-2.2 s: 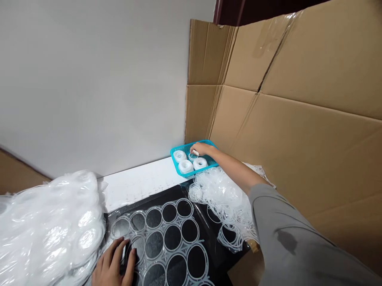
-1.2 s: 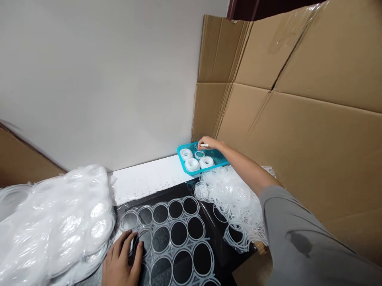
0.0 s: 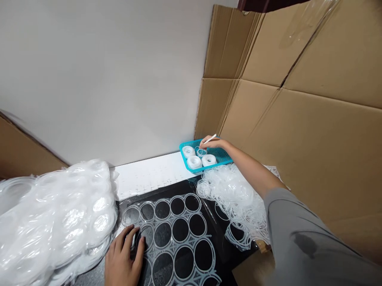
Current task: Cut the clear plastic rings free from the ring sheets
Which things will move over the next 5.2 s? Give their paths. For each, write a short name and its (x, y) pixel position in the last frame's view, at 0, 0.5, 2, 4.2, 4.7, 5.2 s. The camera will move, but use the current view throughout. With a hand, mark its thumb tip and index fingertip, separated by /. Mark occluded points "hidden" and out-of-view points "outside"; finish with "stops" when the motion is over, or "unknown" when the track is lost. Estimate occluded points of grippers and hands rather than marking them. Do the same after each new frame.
white craft knife: (210, 139) hidden outside hidden hidden (99, 191)
clear plastic sheet with empty holes: (171, 236) (171, 236) (296, 161) hidden hidden hidden
left hand: (141, 240)/(139, 229) (141, 240)/(138, 229) (238, 151)/(228, 155) (149, 257)/(145, 249) unknown

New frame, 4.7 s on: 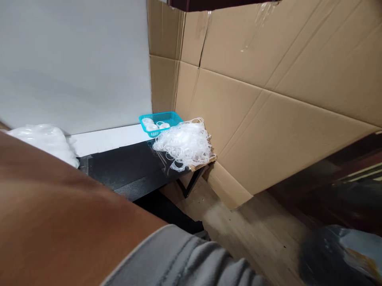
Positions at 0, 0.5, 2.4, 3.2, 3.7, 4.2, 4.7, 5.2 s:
white craft knife: hidden (51, 126) hidden (120, 174) (116, 175) (113, 174) (111, 179) (109, 171)

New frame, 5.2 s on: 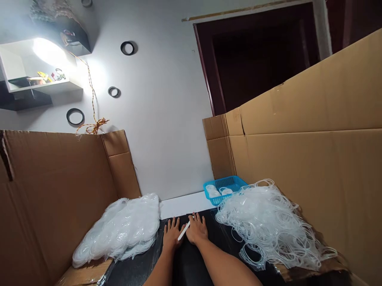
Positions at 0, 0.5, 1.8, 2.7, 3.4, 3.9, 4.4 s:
white craft knife: (184, 230) (183, 227) (185, 239) (186, 240) (186, 240) (151, 235) (153, 236)
left hand: (183, 228)/(180, 220) (155, 219)/(149, 218) (154, 225)/(153, 225) (156, 223)/(157, 225) (157, 224)/(156, 223) (153, 220)/(153, 225) (155, 221)/(156, 227)
right hand: (188, 224)/(189, 217) (185, 219)/(184, 212) (185, 230)/(180, 226) (185, 230)/(182, 227) (186, 230)/(182, 227) (152, 227)/(152, 226) (155, 231)/(153, 224)

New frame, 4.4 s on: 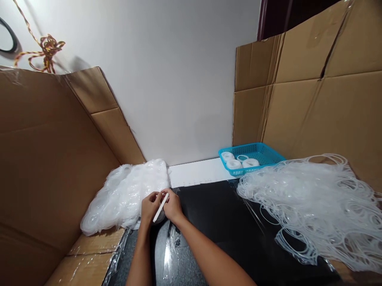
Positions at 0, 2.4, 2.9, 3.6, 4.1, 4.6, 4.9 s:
white craft knife: (161, 207) (155, 216) (157, 206) (216, 204) (240, 193) (218, 155) (208, 160)
clear plastic ring sheet: (127, 192) hidden (100, 183) (166, 201) (152, 193) (198, 206) (196, 195)
right hand: (162, 201)/(159, 194) (157, 206)/(154, 198) (158, 204)/(152, 197) (196, 192)/(205, 186) (222, 168)/(233, 169) (210, 147)/(215, 148) (209, 156)/(207, 156)

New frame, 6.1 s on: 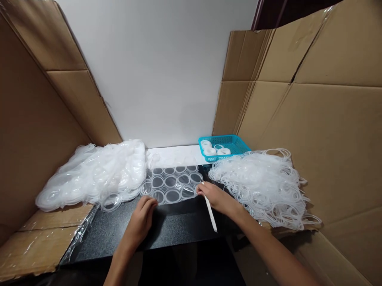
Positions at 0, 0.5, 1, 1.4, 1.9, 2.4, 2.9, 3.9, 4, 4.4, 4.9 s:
white craft knife: (209, 211) (226, 215) (218, 198) (216, 187) (214, 190) (217, 189) (219, 190) (224, 175) (211, 185) (204, 192) (201, 212)
clear plastic ring sheet: (173, 181) (172, 190) stops
left hand: (154, 206)/(159, 206) (167, 219)/(171, 209) (196, 210)/(197, 197) (197, 216)/(201, 206) (197, 215)/(202, 202) (199, 216)/(202, 204) (199, 216)/(202, 204) (198, 218)/(201, 207) (193, 217)/(195, 207) (189, 223)/(191, 211) (188, 222)/(190, 209)
right hand: (201, 194)/(198, 198) (206, 201)/(198, 196) (202, 199)/(198, 198) (205, 196)/(204, 198) (204, 201)/(203, 201) (205, 197)/(204, 199) (205, 197)/(203, 199) (209, 174)/(203, 171) (198, 186)/(193, 186) (190, 203)/(188, 205) (191, 209)/(185, 210)

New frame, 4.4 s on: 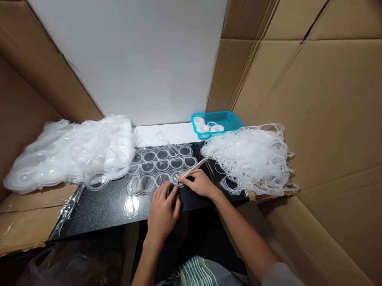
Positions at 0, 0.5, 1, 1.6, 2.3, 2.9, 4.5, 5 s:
white craft knife: (193, 168) (190, 186) (195, 160) (178, 173) (168, 156) (160, 171) (155, 179) (146, 170)
left hand: (178, 196)/(180, 186) (177, 195)/(179, 184) (177, 196)/(179, 187) (163, 199)/(167, 190) (164, 199)/(168, 191) (148, 204)/(152, 194) (148, 206)/(151, 196) (135, 209)/(139, 198)
right hand: (179, 179)/(177, 180) (180, 184)/(174, 185) (184, 156)/(177, 154) (165, 184)/(165, 186) (166, 155)/(158, 153) (148, 187)/(148, 189) (148, 181)/(142, 181) (133, 182)/(129, 181)

